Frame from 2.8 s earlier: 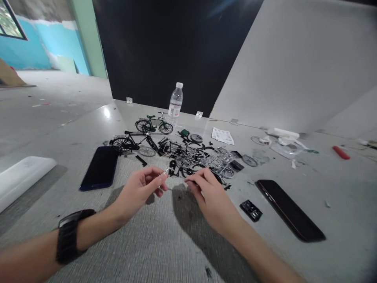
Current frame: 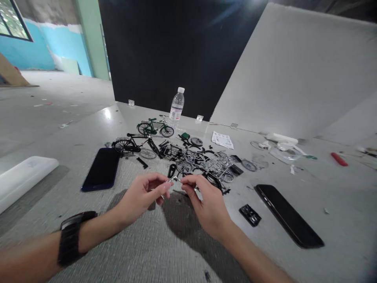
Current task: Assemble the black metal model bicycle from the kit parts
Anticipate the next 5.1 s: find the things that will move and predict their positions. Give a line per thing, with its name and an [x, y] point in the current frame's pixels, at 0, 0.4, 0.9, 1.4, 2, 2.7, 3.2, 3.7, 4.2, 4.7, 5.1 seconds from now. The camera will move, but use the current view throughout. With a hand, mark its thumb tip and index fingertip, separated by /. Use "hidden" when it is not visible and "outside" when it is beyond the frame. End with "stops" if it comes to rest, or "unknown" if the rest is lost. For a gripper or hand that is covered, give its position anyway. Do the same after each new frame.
small silver model handlebar: [173, 182] [175, 185] [175, 190] [175, 190] [176, 189] [176, 189] [176, 189] [176, 195] [167, 181] [166, 176] [166, 176]
left hand: [172, 182]/[172, 189] [173, 189]/[173, 189] [172, 192]/[174, 192] [172, 192]/[174, 193] [171, 191]/[173, 192] [172, 192]/[173, 192] [172, 191]/[173, 192] [174, 194]/[176, 199] [170, 180]/[168, 184] [169, 177]/[166, 184] [169, 177]/[164, 183]
right hand: [187, 184]/[181, 184] [187, 188]/[181, 183] [184, 194]/[182, 196] [184, 195]/[184, 198] [186, 195]/[186, 199] [186, 195]/[186, 198] [185, 196]/[185, 201] [187, 197]/[179, 194] [191, 184]/[190, 177] [201, 180]/[198, 181] [194, 189]/[193, 187]

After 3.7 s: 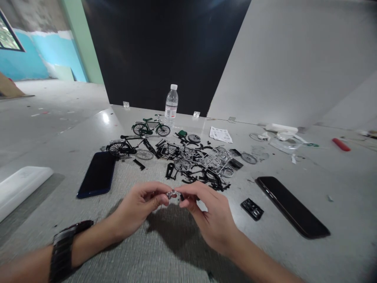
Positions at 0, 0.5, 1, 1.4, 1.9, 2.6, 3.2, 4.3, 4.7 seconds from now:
small silver model handlebar: [173, 195] [164, 181] [162, 177] stops
left hand: [171, 195]/[173, 199] [166, 180]/[165, 184] [165, 177]/[163, 184] [165, 177]/[161, 184] [166, 179]/[161, 187] [166, 180]/[162, 186] [167, 179]/[162, 187] [167, 180]/[162, 186] [164, 177]/[161, 184]
right hand: [184, 197]/[175, 193] [190, 182]/[188, 175] [200, 177]/[197, 179] [193, 187]/[192, 185] [208, 170]/[203, 173] [198, 173]/[195, 172] [199, 172]/[197, 175] [193, 179]/[191, 175] [188, 182]/[187, 173]

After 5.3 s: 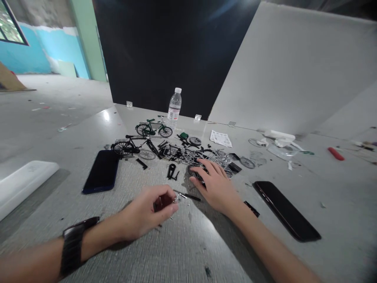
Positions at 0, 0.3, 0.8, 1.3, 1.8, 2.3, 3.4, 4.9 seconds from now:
tangled bunch of model bicycle frames and wheels: [197, 159] [195, 154] [195, 155] [204, 158] [205, 160] [210, 162] [202, 165] [202, 166]
right hand: [192, 177]/[192, 171] [186, 176]/[186, 166] [184, 161]/[187, 150] [218, 158]/[212, 146] [219, 163]/[210, 147] [223, 161]/[214, 146] [231, 185]/[214, 168] [223, 174]/[212, 168]

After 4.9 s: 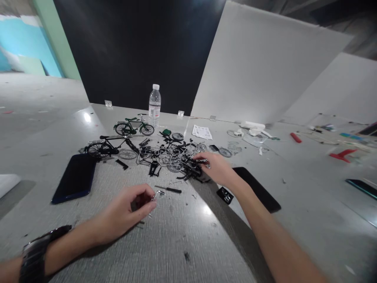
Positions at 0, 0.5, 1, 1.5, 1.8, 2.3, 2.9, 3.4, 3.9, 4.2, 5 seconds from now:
small silver model handlebar: [158, 194] [158, 193] [161, 216] [161, 215] [161, 214] [162, 213] [163, 211] stops
left hand: [156, 202]/[151, 205] [155, 202]/[151, 205] [156, 226]/[155, 225] [157, 227]/[154, 226] [157, 225]/[156, 223] [158, 223]/[157, 222] stops
right hand: [202, 164]/[192, 160] [194, 159]/[189, 159] [186, 165]/[182, 162] [160, 188]/[161, 166] [160, 183]/[164, 164] [179, 168]/[180, 152] [196, 158]/[199, 148] [193, 160]/[198, 150] [184, 176]/[187, 158] [183, 173]/[187, 156] [189, 161]/[191, 153]

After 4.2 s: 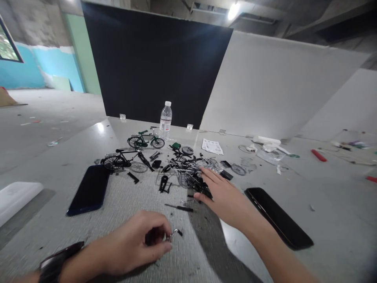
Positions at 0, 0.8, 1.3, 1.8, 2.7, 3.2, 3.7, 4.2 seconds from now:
tangled bunch of model bicycle frames and wheels: [192, 171] [193, 172] [193, 173] [199, 176] [185, 176] stops
right hand: [194, 192]/[197, 173] [199, 178]/[201, 169] [203, 178]/[201, 172] [224, 172]/[211, 162] [198, 170]/[196, 171] [203, 174]/[201, 177] [206, 173]/[201, 173] [206, 174]/[203, 176]

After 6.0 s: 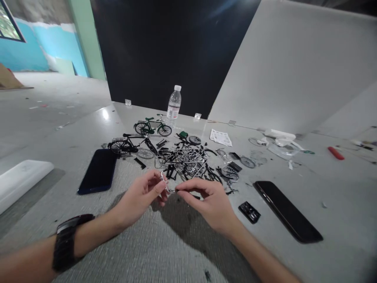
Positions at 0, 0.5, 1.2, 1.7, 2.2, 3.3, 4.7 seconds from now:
small silver model handlebar: [167, 184] [166, 185] [167, 187] [169, 191] [171, 193] [172, 198] [201, 173]
black model bicycle: [130, 146] [130, 146] [130, 146] [130, 146] [130, 146] [130, 146] [132, 172]
left hand: [169, 179]/[166, 186] [168, 180]/[166, 186] [169, 184]/[165, 187] [169, 193]/[165, 192] [170, 195]/[168, 194] [178, 204]/[175, 192] [156, 161]/[147, 163]
right hand: [180, 191]/[175, 190] [177, 192]/[173, 191] [176, 195]/[175, 193] [178, 202]/[179, 192] [178, 204]/[182, 192] [174, 199]/[168, 191] [202, 168]/[193, 168]

